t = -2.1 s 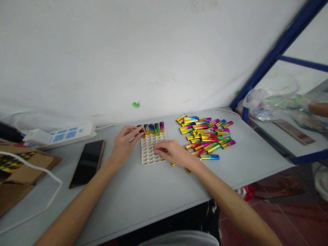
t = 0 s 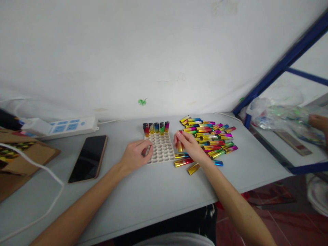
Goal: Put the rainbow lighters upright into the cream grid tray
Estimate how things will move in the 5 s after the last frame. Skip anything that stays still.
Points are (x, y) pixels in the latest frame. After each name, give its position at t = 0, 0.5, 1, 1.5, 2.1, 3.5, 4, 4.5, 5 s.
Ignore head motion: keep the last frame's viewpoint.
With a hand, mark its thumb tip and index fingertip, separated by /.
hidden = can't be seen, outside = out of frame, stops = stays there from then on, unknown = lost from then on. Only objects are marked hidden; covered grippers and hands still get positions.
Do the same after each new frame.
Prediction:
red and gold lighter: (180, 144) (184, 139) (182, 140) (169, 141) (143, 134) (146, 135) stops
left hand: (151, 147)/(152, 149) (151, 147)/(151, 152) (151, 147)/(150, 152) (156, 143)/(155, 140) (143, 133)/(141, 133) (146, 137)/(144, 137) (148, 138)/(144, 136) (139, 134)/(139, 135) (140, 136)/(140, 140)
right hand: (175, 133)/(175, 143) (176, 135)/(183, 146) (172, 135)/(180, 146) (165, 144)/(162, 141) (161, 151)/(161, 142) (157, 166)/(154, 149) (156, 165)/(154, 148) (165, 155)/(163, 139) (205, 159)/(200, 154)

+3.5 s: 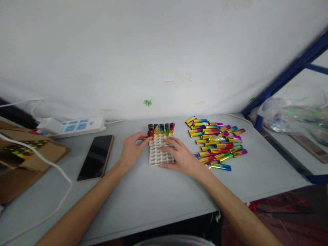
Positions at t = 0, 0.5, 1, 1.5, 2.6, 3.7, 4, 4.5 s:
red and gold lighter: hidden hidden hidden (207, 158) (205, 146) (194, 140) (178, 128) (172, 138)
left hand: (151, 138)/(149, 138) (154, 138)/(149, 137) (144, 134)/(144, 136) (145, 136)/(145, 141) (162, 160)/(165, 152) (163, 159)/(165, 152) (163, 159)/(166, 152) (160, 153)/(163, 149)
right hand: (162, 167)/(159, 150) (161, 167)/(159, 149) (170, 157)/(168, 140) (212, 163)/(206, 157) (205, 147)/(204, 145) (193, 141)/(193, 139) (178, 128)/(178, 127) (172, 136)/(173, 138)

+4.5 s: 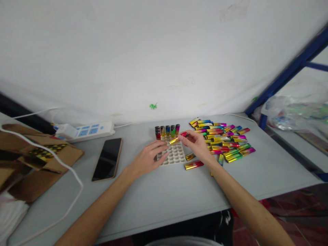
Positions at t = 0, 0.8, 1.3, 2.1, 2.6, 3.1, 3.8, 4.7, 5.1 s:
red and gold lighter: (178, 138) (164, 140) (152, 138) (147, 142) (148, 139) (156, 140) (159, 139) stops
left hand: (167, 153)/(170, 150) (166, 146)/(164, 141) (158, 138)/(155, 139) (154, 140)/(149, 148) (155, 137)/(149, 138) (157, 138)/(155, 135) (160, 141)/(157, 136) (157, 140)/(151, 131) (154, 141)/(153, 135)
right hand: (178, 136)/(179, 138) (178, 137)/(177, 138) (171, 148)/(171, 144) (174, 146)/(172, 145) (175, 145)/(172, 145) (175, 145)/(173, 144) (175, 144)/(173, 144) (214, 145)/(212, 143) (197, 164)/(193, 161)

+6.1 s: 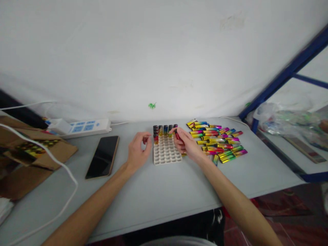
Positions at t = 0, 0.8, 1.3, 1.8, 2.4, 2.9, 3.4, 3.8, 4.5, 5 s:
red and gold lighter: (178, 137) (180, 141) (168, 141) (157, 140) stops
red and gold lighter: hidden hidden hidden hidden hidden hidden hidden (218, 148) (213, 134) (181, 133)
left hand: (149, 139)/(151, 136) (151, 139)/(153, 138) (161, 144)/(162, 139) (152, 137)/(151, 137) (158, 142)/(156, 140) (158, 144)/(153, 137) (156, 142)/(151, 133) (154, 141)/(152, 136) (152, 139)/(151, 136) (151, 140)/(152, 137)
right hand: (177, 129)/(172, 136) (170, 139)/(176, 148) (168, 144)/(165, 142) (176, 137)/(174, 137) (168, 151)/(168, 146) (165, 157)/(165, 146) (178, 145)/(176, 139) (220, 149)/(218, 146) (213, 134)/(212, 132) (179, 132)/(179, 136)

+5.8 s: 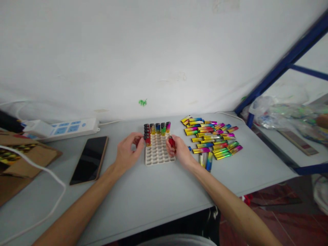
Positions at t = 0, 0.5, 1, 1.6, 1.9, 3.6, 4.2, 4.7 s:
red and gold lighter: (172, 143) (168, 141) (156, 142) (149, 145) stops
left hand: (142, 140)/(143, 139) (144, 142)/(144, 146) (153, 144)/(151, 141) (146, 144)/(146, 142) (144, 143)/(145, 140) (146, 147)/(137, 147) (144, 144)/(141, 134) (146, 144)/(142, 123)
right hand: (169, 134)/(172, 148) (168, 134)/(162, 141) (157, 147)/(159, 141) (166, 146)/(165, 144) (163, 151)/(164, 147) (174, 183)/(161, 173) (161, 164)/(157, 156) (212, 136)/(210, 133)

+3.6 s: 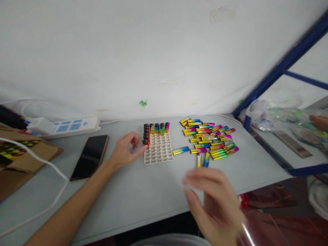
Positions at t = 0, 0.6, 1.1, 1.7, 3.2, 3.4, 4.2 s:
red and gold lighter: hidden hidden hidden hidden (215, 146) (208, 139) (176, 137)
left hand: (145, 146)/(137, 146) (143, 143)/(140, 134) (146, 143)/(142, 123) (153, 156)/(140, 123) (141, 140)/(131, 118) (131, 137)/(127, 127) (136, 138)/(137, 135)
right hand: (171, 180)/(159, 169) (159, 164)/(156, 156) (209, 137)/(207, 134) (229, 125)/(227, 128) (210, 142)/(216, 135) (205, 136)/(214, 127) (167, 133)/(174, 143)

